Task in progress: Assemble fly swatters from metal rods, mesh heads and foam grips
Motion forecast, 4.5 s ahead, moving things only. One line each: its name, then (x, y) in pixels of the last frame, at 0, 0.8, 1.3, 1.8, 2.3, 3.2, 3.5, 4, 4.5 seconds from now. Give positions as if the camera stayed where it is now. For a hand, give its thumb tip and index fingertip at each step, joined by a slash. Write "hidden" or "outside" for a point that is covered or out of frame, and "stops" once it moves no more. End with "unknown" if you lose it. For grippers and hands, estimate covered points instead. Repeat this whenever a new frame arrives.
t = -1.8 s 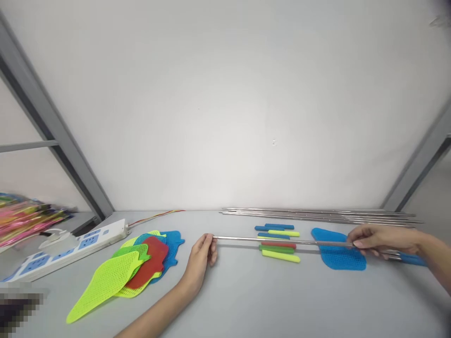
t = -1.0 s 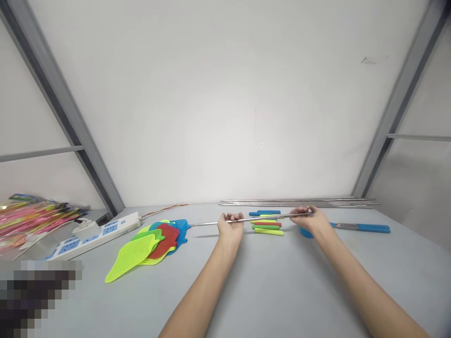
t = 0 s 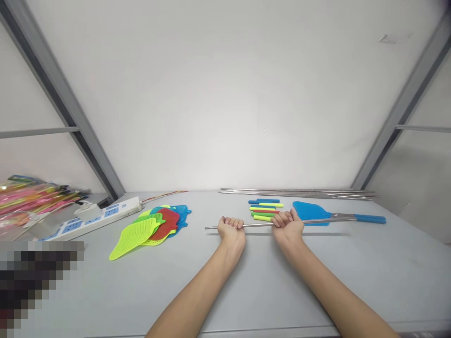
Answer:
thin metal rod: (276, 223) (276, 234) (275, 236) (276, 236) (278, 223) stops
left hand: (226, 216)/(227, 225) (228, 222)/(229, 231) (229, 224)/(231, 233) (232, 225)/(233, 234) (236, 213)/(239, 220) (230, 211)/(229, 222) (231, 211)/(229, 222) (230, 212)/(229, 222) (227, 217)/(226, 226)
right hand: (290, 209)/(292, 221) (288, 223)/(288, 232) (287, 223)/(287, 233) (285, 223)/(285, 233) (290, 213)/(294, 222) (294, 211)/(299, 221) (292, 212)/(298, 222) (293, 212)/(298, 222) (292, 207)/(294, 221)

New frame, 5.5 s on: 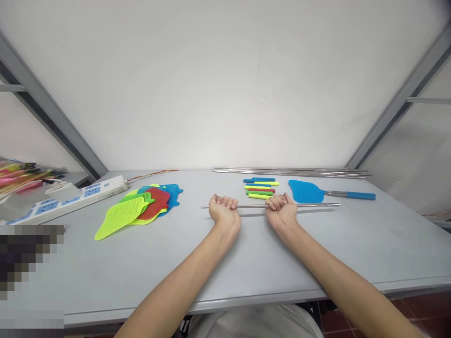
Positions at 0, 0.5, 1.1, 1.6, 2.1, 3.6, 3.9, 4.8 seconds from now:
thin metal rod: (268, 207) (269, 209) (275, 209) (274, 211) (275, 213) (276, 216) (276, 217) (277, 209)
left hand: (219, 195)/(219, 206) (221, 196)/(221, 208) (224, 200)/(224, 211) (225, 201)/(225, 213) (226, 203)/(226, 214) (229, 206)/(229, 217) (229, 205)/(230, 216) (233, 200)/(232, 208)
right hand: (284, 193)/(286, 204) (281, 196)/(284, 206) (282, 195)/(284, 207) (280, 198)/(283, 210) (279, 199)/(282, 210) (278, 202)/(280, 215) (277, 203)/(280, 216) (277, 197)/(283, 205)

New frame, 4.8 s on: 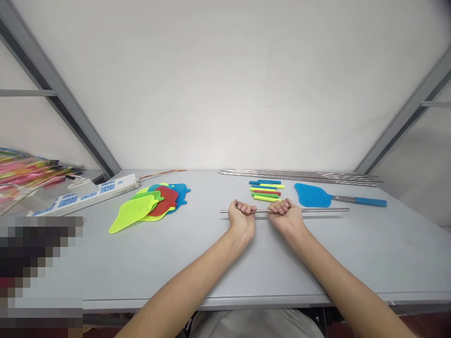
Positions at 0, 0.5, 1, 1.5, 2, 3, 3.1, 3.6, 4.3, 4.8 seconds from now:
thin metal rod: (283, 211) (282, 210) (282, 211) (290, 208) (293, 211) (294, 205) (293, 206) (311, 202) (316, 205) (304, 203)
left hand: (239, 200)/(238, 209) (239, 200)/(238, 209) (239, 200)/(239, 208) (245, 203)/(256, 201) (251, 206)/(260, 200) (258, 203)/(271, 202) (256, 202)/(271, 202) (248, 195)/(261, 193) (273, 208)/(272, 190) (261, 207)/(265, 211)
right hand: (283, 199)/(289, 207) (283, 199)/(289, 207) (282, 199)/(289, 208) (291, 195)/(294, 204) (293, 197)/(292, 209) (293, 193)/(296, 201) (292, 193)/(296, 201) (306, 191)/(312, 199) (306, 193)/(310, 198) (295, 193)/(299, 199)

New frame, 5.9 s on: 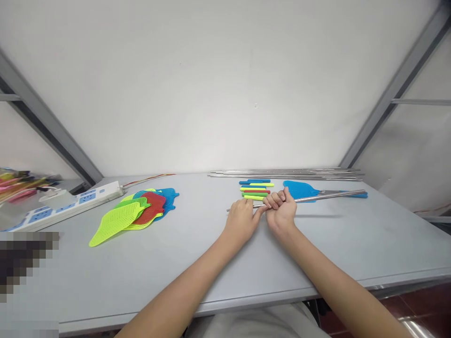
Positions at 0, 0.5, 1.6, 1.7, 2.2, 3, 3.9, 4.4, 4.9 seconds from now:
left hand: (265, 208)/(255, 214) (261, 210)/(252, 208) (262, 208)/(252, 213) (262, 208)/(251, 213) (263, 207)/(247, 206) (262, 212)/(250, 221) (257, 217)/(256, 215) (264, 213)/(251, 214) (256, 206)/(254, 213)
right hand: (288, 187)/(284, 200) (284, 194)/(281, 205) (281, 193)/(280, 203) (280, 194)/(280, 203) (279, 195)/(280, 203) (278, 199)/(281, 207) (280, 196)/(279, 207) (280, 199)/(282, 205) (291, 196)/(295, 200)

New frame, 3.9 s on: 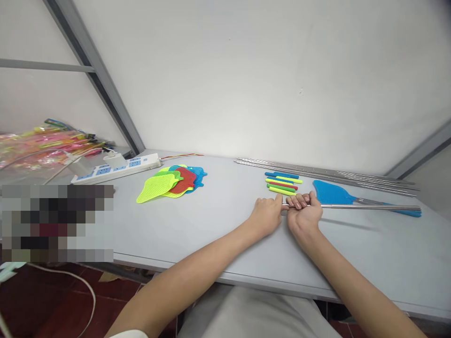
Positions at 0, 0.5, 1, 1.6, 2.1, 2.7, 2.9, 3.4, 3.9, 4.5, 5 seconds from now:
thin metal rod: (333, 207) (324, 208) (332, 205) (321, 206) (325, 206) (330, 194) (329, 189) (327, 185) (322, 179) (320, 182) (334, 178)
left hand: (281, 208)/(280, 206) (291, 205)/(275, 204) (284, 196)/(279, 203) (280, 205)/(277, 211) (280, 204)/(277, 211) (291, 209)/(284, 215) (295, 212)/(288, 220) (294, 209)/(294, 224) (295, 209)/(293, 223) (290, 207)/(290, 221) (295, 202)/(294, 216)
right hand: (311, 191)/(308, 202) (309, 195)/(311, 201) (322, 194)/(327, 199) (315, 194)/(317, 202) (317, 193)/(319, 202) (321, 182)/(325, 191) (326, 180)/(327, 186) (321, 173)/(327, 188) (318, 171)/(320, 188) (312, 175)/(315, 192) (323, 171)/(323, 187)

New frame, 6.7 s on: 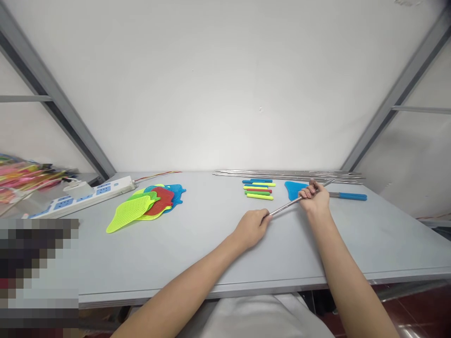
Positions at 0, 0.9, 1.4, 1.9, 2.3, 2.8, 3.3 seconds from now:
thin metal rod: (295, 201) (290, 204) (287, 204) (283, 204) (278, 206) (277, 205) (273, 206)
left hand: (271, 216)/(269, 224) (263, 214)/(261, 224) (259, 210)/(255, 222) (257, 209)/(252, 221) (254, 208)/(250, 221) (251, 207)/(244, 217) (248, 201)/(235, 209)
right hand: (313, 183)/(314, 182) (311, 187)/(314, 198) (305, 189)/(308, 201) (299, 191)/(301, 203) (289, 194)/(293, 205) (291, 193)/(293, 201) (292, 194)/(293, 199)

